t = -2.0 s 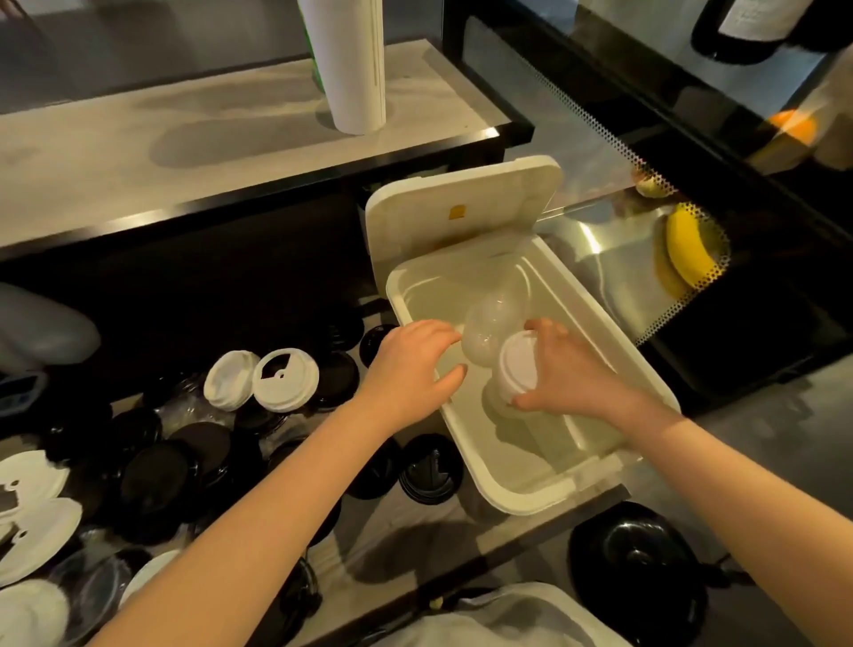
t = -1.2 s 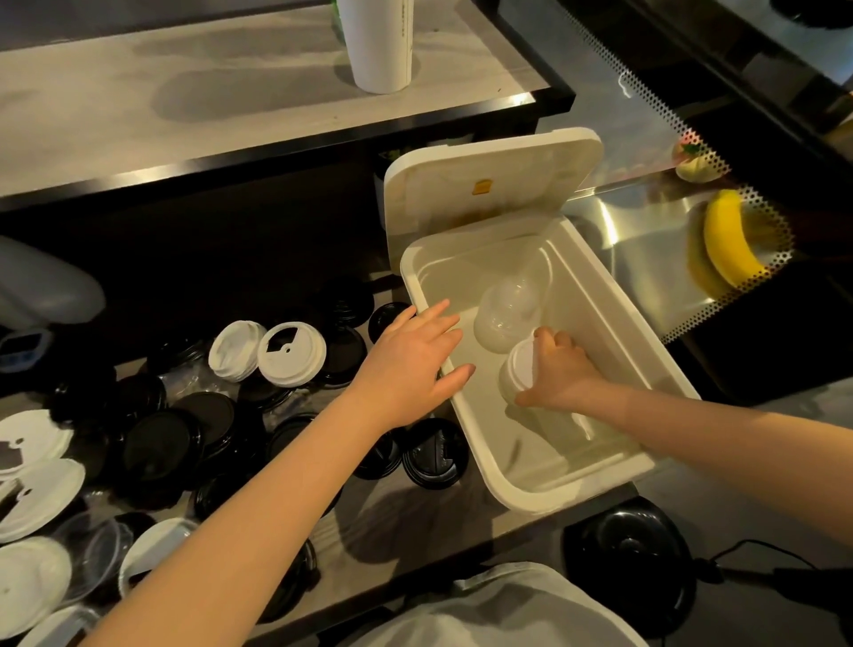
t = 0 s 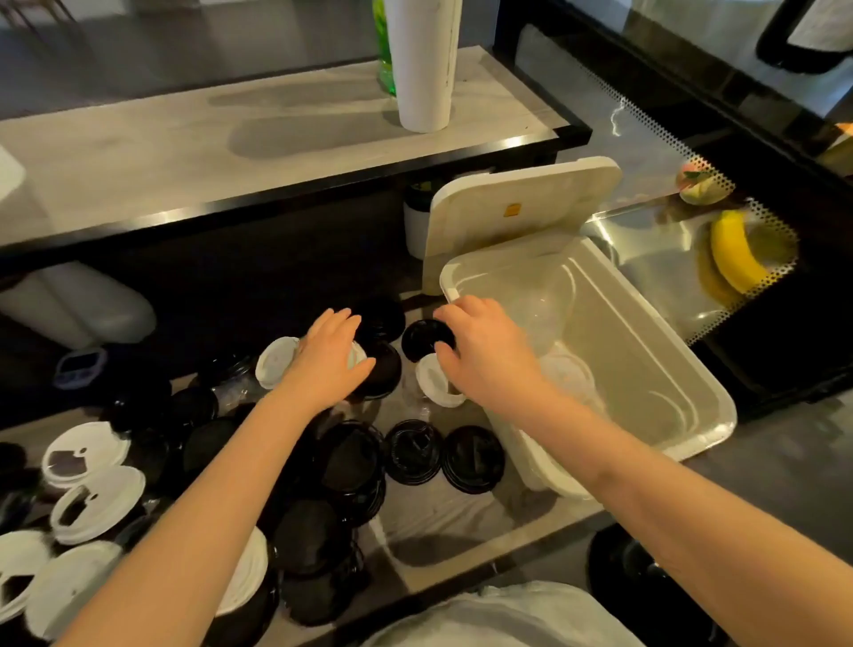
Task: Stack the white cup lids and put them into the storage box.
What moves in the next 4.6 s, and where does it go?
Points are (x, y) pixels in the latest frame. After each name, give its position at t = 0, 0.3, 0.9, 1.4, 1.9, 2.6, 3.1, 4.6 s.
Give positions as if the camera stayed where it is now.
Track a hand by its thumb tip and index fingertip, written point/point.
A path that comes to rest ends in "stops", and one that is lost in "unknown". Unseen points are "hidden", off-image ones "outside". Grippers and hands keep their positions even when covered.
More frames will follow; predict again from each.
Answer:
white cup lid: (340, 360) (333, 365) (332, 353) (300, 375) (257, 427) (111, 523) (50, 577) (69, 606)
white cup lid: (441, 379) (433, 375) (429, 371) (370, 353) (262, 423) (115, 514) (54, 569) hidden
white cup lid: (233, 570) (233, 570) (233, 570) (233, 570) (233, 570) (233, 570) (233, 570) (110, 569)
left hand: (372, 358)/(356, 311) (342, 393)/(325, 325) (350, 382)/(333, 319) (329, 374)/(284, 344) (237, 405)/(261, 402) (100, 512)/(123, 481) (44, 580)/(64, 547) (54, 566)/(108, 538)
right hand: (438, 335)/(434, 305) (427, 393)/(423, 348) (425, 400)/(426, 348) (346, 379)/(367, 314) (239, 473)/(263, 373) (125, 513)/(129, 439) (78, 531)/(71, 514) outside/(94, 515)

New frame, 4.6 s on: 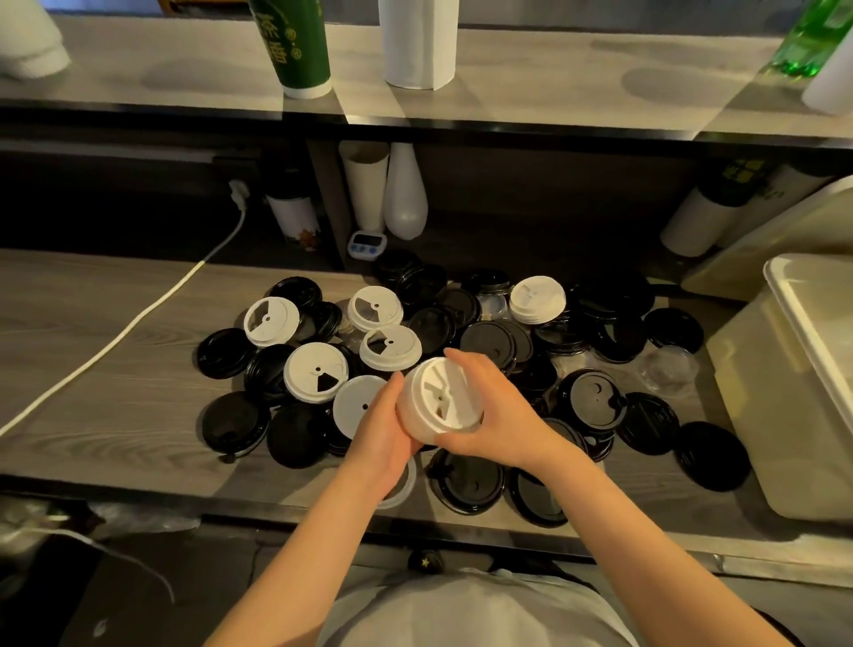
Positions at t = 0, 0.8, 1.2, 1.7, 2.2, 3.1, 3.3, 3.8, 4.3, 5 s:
white cup lid: (431, 406) (270, 408) (224, 395) (246, 380) (315, 364) (612, 353) (736, 348) outside outside outside
white cup lid: (445, 395) (272, 403) (228, 391) (248, 378) hidden hidden hidden hidden hidden hidden
white cup lid: (316, 371) (316, 371) (314, 373) (315, 349) (329, 352) (608, 349) (731, 343) outside outside outside
left hand: (404, 375)/(429, 374) (259, 407)/(249, 395) (218, 394)/(200, 391) (237, 376)/(224, 373) (294, 343)/(319, 333) (580, 340)/(596, 328) (714, 329)/(697, 321) outside outside outside/(834, 356)
right hand: (430, 440)/(443, 350) (353, 393)/(337, 352) (320, 404)/(287, 339) (306, 381)/(296, 310) (314, 387)/(315, 313) (638, 347)/(630, 310) (769, 342)/(764, 307) outside outside (839, 429)/outside

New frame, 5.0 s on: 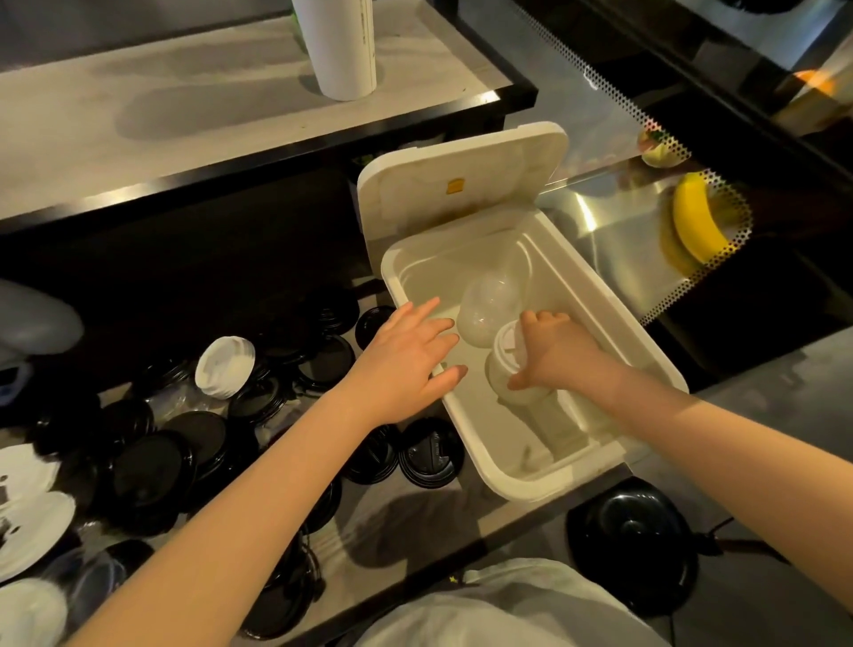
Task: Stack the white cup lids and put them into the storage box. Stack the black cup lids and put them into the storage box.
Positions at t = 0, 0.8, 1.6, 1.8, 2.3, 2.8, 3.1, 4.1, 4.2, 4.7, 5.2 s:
black cup lid: (431, 451) (431, 451) (431, 451) (428, 452) (420, 454) (284, 457) (215, 464) (202, 502) (176, 519) hidden hidden
black cup lid: (369, 452) (369, 452) (369, 452) (369, 452) (369, 452) (365, 451) (363, 450) (218, 492) (197, 505) outside outside
left hand: (467, 366)/(460, 331) (465, 363)/(458, 335) (293, 410)/(280, 373) (302, 468)/(276, 418) (317, 457)/(288, 399) (258, 463)/(262, 481) (195, 473)/(164, 504) (169, 506)/(191, 482) (152, 527)/(164, 499) outside outside
right hand: (500, 387)/(523, 330) (486, 369)/(532, 316) (339, 389)/(339, 352) (369, 454)/(372, 410) (407, 493)/(409, 426) (284, 496)/(276, 404) (351, 490)/(355, 408) (175, 565)/(179, 461) (159, 579)/(153, 472) (47, 595)/(37, 553) outside

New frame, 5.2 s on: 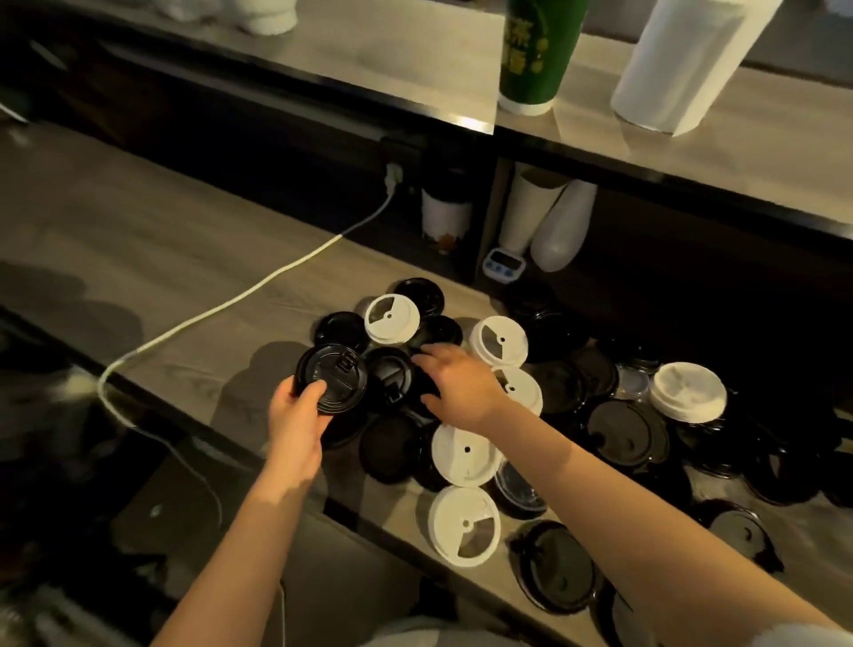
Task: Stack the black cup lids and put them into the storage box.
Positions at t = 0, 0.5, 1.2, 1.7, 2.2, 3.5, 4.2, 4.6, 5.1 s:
black cup lid: (331, 378) (319, 365) (418, 355) hidden hidden hidden hidden hidden hidden
black cup lid: (388, 376) (382, 372) (476, 350) (522, 391) (541, 442) (557, 372) (676, 434) hidden hidden
black cup lid: (439, 335) (439, 335) (439, 335) (439, 335) (439, 335) (459, 322) (672, 427) outside outside
left hand: (322, 382)/(320, 367) (312, 369)/(304, 357) (412, 348)/(410, 327) (503, 372)/(514, 358) (516, 430)/(527, 409) (474, 352)/(453, 294) (674, 488)/(693, 370) outside outside
right hand: (422, 396)/(412, 350) (390, 394)/(381, 365) (488, 333)/(482, 317) (544, 369)/(543, 355) (556, 422)/(552, 421) (577, 351)/(583, 355) (692, 424)/(691, 405) outside outside

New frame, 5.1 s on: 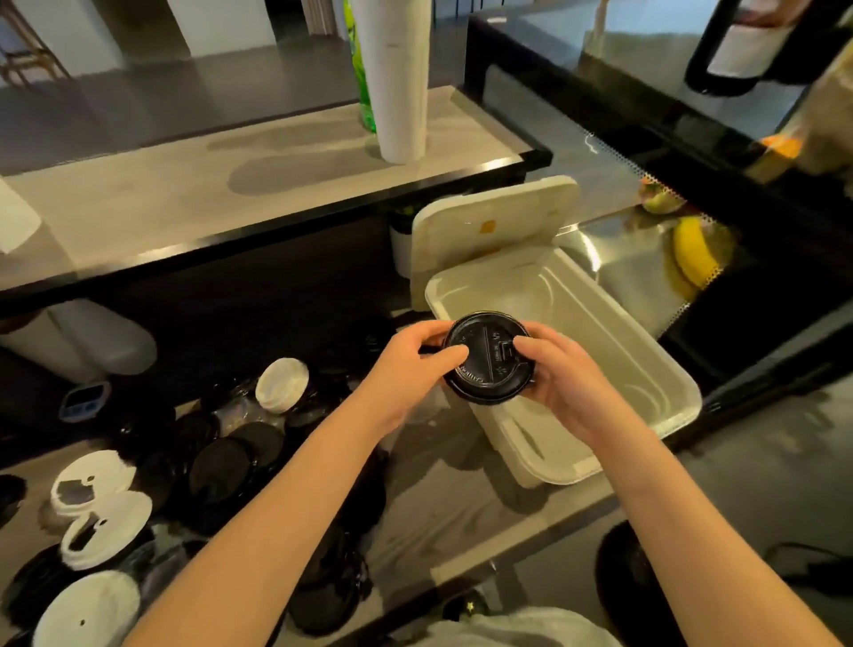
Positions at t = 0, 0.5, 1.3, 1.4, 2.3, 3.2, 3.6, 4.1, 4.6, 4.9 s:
black cup lid: (488, 356) (564, 363) (539, 441) (539, 442) (543, 435) (543, 435) (540, 440) (580, 426) (576, 422) (573, 425)
stack of clear plastic lids: hidden hidden (521, 317) (521, 317) (529, 319) (497, 341) stops
left hand: (464, 348)/(465, 325) (552, 352)/(539, 318) (512, 371)/(508, 349) (513, 371)/(509, 348) (516, 342)/(537, 296) (491, 354)/(507, 313) (495, 339)/(497, 311) (497, 339)/(500, 313) (496, 340)/(499, 316) (501, 332)/(498, 309)
right hand: (508, 344)/(492, 330) (558, 360)/(552, 316) (537, 447)/(514, 420) (538, 440)/(513, 418) (548, 383)/(540, 333) (541, 362)/(534, 332) (518, 437)/(497, 428) (571, 427)/(535, 424) (575, 419)/(536, 418) (545, 399)/(523, 391)

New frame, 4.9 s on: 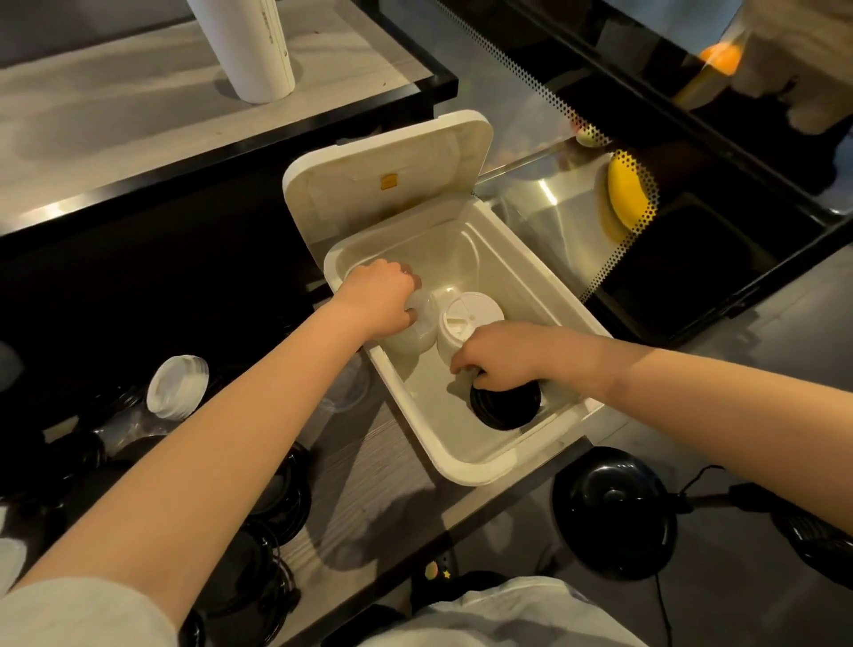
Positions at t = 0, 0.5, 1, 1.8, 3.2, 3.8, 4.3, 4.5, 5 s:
clear plastic lid: (343, 383) (343, 383) (337, 385) (219, 402) (230, 323) (376, 279) (384, 289) (383, 290) (380, 279)
black cup lid with tab: hidden (260, 474) (260, 474) (260, 474) (344, 337) (447, 388) (438, 391) stops
left hand: (416, 308)/(414, 279) (249, 340)/(242, 295) (196, 435)/(173, 406) (195, 412)/(208, 409) (189, 340)/(205, 330) (354, 282)/(340, 266) (366, 291)/(353, 272) (365, 292)/(353, 274) (367, 274)/(363, 266)
right hand: (468, 378)/(448, 369) (325, 329)/(314, 308) (318, 411)/(305, 357) (186, 444)/(177, 358) (316, 386)/(342, 281) (448, 424)/(424, 352) (445, 411)/(424, 372) (437, 403)/(414, 369) (429, 384)/(413, 350)

